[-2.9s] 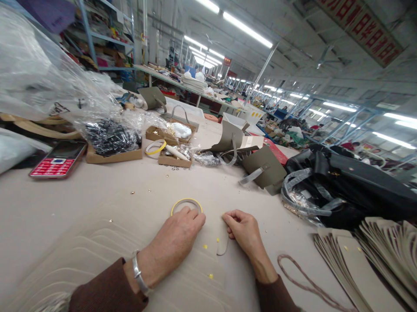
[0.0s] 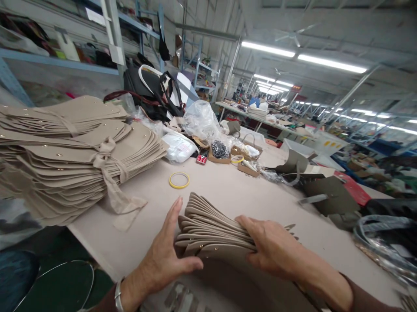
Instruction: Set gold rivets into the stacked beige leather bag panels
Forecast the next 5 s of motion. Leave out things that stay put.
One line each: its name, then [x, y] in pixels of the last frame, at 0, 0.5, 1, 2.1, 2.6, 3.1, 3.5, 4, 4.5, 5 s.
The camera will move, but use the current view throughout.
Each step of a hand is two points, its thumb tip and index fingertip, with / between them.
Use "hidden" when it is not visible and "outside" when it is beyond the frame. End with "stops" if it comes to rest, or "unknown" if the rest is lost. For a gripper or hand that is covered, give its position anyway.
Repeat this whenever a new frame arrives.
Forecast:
stack of beige leather panels: [231, 256] [237, 255] [243, 252] [257, 200] [262, 196] [254, 197] [251, 198] [247, 205] [246, 214] [244, 226]
left hand: [198, 254]/[177, 203] [196, 256]/[195, 249] [189, 246]/[189, 252] [249, 222]/[230, 178] [259, 188]/[280, 182] [254, 192]/[274, 189] [248, 197]/[272, 188] [247, 211]/[257, 189] [247, 233]/[257, 202] [248, 245]/[255, 216]
right hand: [255, 256]/[240, 237] [252, 259]/[236, 236] [251, 259]/[238, 236] [268, 206]/[264, 183] [264, 202]/[256, 199] unknown

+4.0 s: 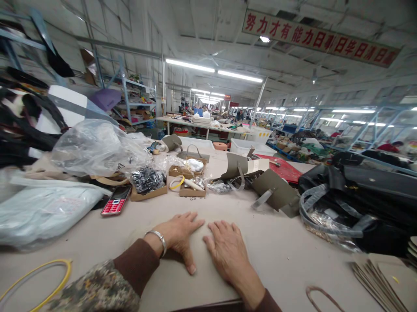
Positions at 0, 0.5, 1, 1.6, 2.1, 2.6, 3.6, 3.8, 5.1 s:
yellow tape roll: [34, 288] [34, 288] [34, 288] [34, 288] [34, 288] [34, 288] [34, 288] [34, 288] [40, 294]
stack of beige leather panels: [192, 260] [191, 282] outside outside outside outside outside outside outside
left hand: [190, 278]/[203, 222] outside/[204, 248] outside/[199, 285] [98, 309]/[99, 268] outside/[120, 275] outside/[83, 307] outside outside outside/[43, 308]
right hand: [206, 237]/[207, 227] [208, 272]/[211, 248] [212, 301]/[214, 268] [201, 251]/[208, 227] [177, 256]/[187, 233] [223, 274]/[223, 246] outside outside unknown

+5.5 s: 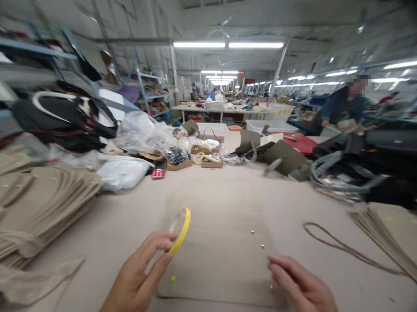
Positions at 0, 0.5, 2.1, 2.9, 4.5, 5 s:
yellow tape roll: [179, 231] [247, 299] [231, 281] [231, 271] hidden hidden
left hand: [171, 258]/[173, 255] outside/[251, 302] [253, 310]/outside [249, 303]/[252, 306] unknown

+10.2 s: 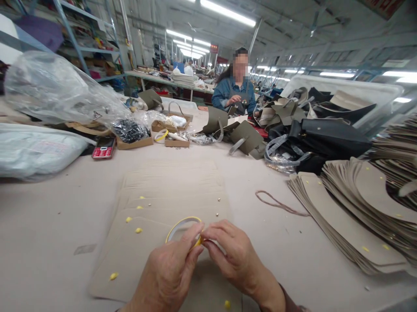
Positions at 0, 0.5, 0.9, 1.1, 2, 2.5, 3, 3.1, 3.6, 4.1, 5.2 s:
yellow tape roll: [184, 234] [186, 231] [185, 227] [187, 228] [190, 222] [190, 227] [190, 226] [190, 226] [190, 229] [186, 224] [191, 240]
left hand: [198, 250]/[201, 226] [199, 249]/[204, 229] [198, 243]/[200, 223] [199, 247]/[202, 225] [202, 239]/[209, 246] [200, 244]/[207, 246] [201, 245]/[206, 247] [201, 246]/[207, 247] [196, 250]/[204, 253] [201, 240]/[207, 222] [205, 257]/[209, 266]
right hand: [209, 244]/[201, 242] [211, 244]/[203, 244] [214, 239]/[208, 235] [210, 241]/[200, 234] [217, 229]/[217, 236] [217, 212]/[218, 219] [216, 211]/[215, 210] [217, 211]/[217, 208] [216, 213]/[214, 218] [217, 215]/[213, 209] [221, 240]/[223, 246]

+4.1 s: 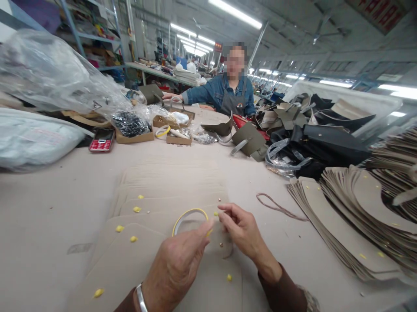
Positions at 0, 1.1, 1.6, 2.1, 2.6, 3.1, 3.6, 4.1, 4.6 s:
yellow tape roll: [191, 225] [194, 241] [188, 238] [189, 238] [190, 238] [192, 235] [195, 245] [198, 241] [193, 216]
left hand: [206, 242]/[213, 224] [209, 259]/[213, 270] [199, 260]/[206, 263] [199, 262]/[206, 264] [204, 261]/[208, 261] [204, 254]/[211, 249] [209, 263]/[212, 238] [213, 252]/[216, 264] [207, 231]/[209, 237]
right hand: [220, 216]/[216, 210] [224, 242]/[225, 248] [224, 243]/[222, 252] [227, 244]/[227, 249] [223, 243]/[220, 249] [227, 263]/[226, 270] [218, 256]/[210, 258] [223, 251]/[219, 257] [231, 219]/[230, 225]

